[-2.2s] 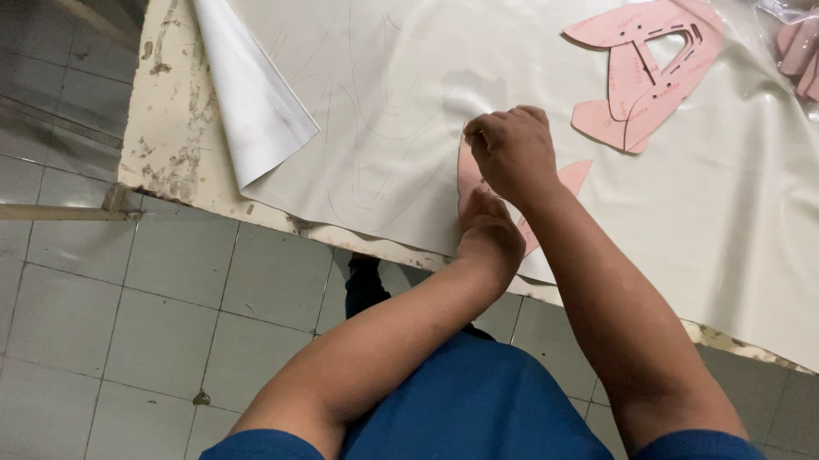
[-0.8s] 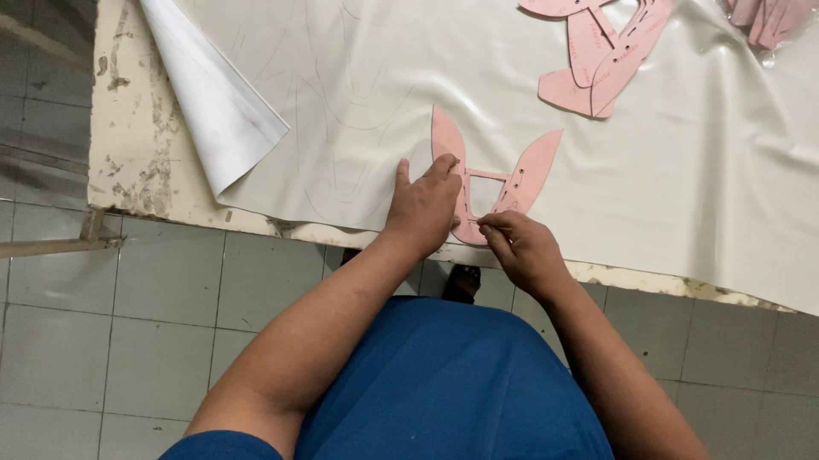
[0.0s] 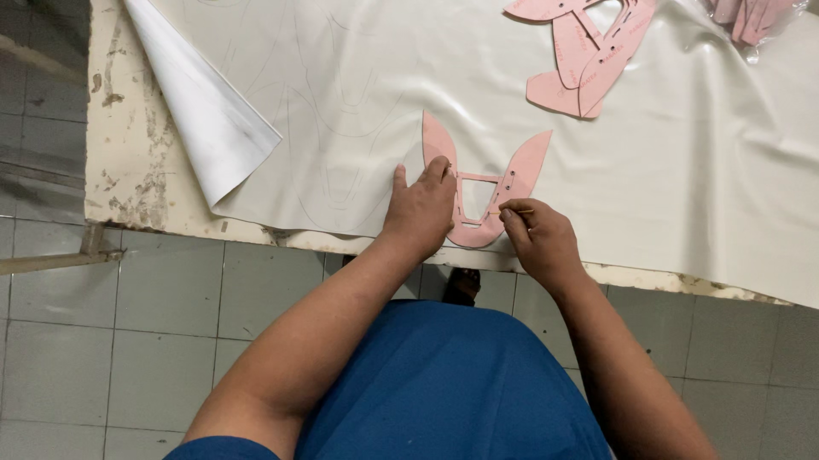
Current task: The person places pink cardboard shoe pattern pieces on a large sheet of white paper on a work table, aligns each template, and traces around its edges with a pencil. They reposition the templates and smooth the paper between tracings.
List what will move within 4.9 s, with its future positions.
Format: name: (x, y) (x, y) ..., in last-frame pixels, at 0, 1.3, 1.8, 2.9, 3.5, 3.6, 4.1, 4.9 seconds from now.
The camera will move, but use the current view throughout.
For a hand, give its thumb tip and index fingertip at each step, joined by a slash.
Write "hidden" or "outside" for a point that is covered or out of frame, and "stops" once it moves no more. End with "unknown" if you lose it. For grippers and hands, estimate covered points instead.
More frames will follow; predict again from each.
thin yellow pencil: (516, 211) (513, 196) (479, 210) (481, 175) (476, 162) (468, 172) (551, 179) (546, 171)
left hand: (446, 220)/(446, 174) (451, 224)/(449, 174) (451, 225)/(447, 176) (451, 221)/(445, 176) (447, 221)/(448, 168) (445, 216)/(448, 168) (448, 208)/(474, 174) (449, 211)/(472, 179)
right hand: (506, 216)/(507, 209) (504, 201)/(508, 195) (476, 218)/(469, 206) (471, 177)/(466, 173) (465, 165)/(464, 158) (456, 171)/(456, 163) (539, 180)/(539, 174) (532, 172)/(531, 169)

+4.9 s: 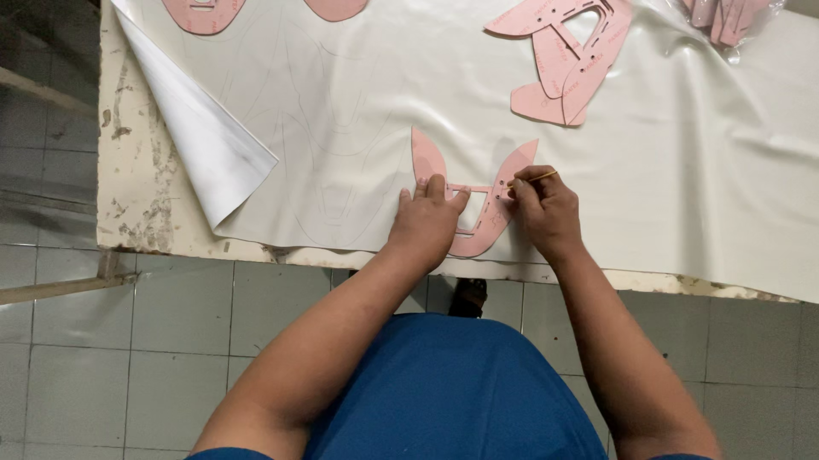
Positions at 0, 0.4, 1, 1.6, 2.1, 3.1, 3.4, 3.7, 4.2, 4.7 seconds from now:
pink U-shaped shoe template: (471, 215) (470, 215) (464, 213) (459, 227) (431, 220) (480, 137) stops
thin yellow pencil: (534, 179) (523, 197) (537, 185) (580, 193) (566, 162) (539, 101) (546, 99) (553, 96) (544, 103) (545, 103)
overlapping stack of pink pattern pieces: (568, 52) (568, 52) (568, 52) (568, 52) (612, 79) (650, 126) stops
left hand: (441, 222)/(463, 190) (439, 223)/(462, 191) (430, 224)/(454, 190) (444, 258)/(438, 205) (409, 271)/(421, 210) (437, 145)/(428, 107) stops
right hand: (519, 181)/(518, 178) (509, 199)/(510, 196) (524, 184)/(518, 185) (568, 197)/(571, 171) (579, 161)/(586, 138) (517, 121)/(541, 102) (523, 119)/(553, 79) (536, 114)/(554, 83) (514, 142)/(546, 81) (512, 143)/(547, 82)

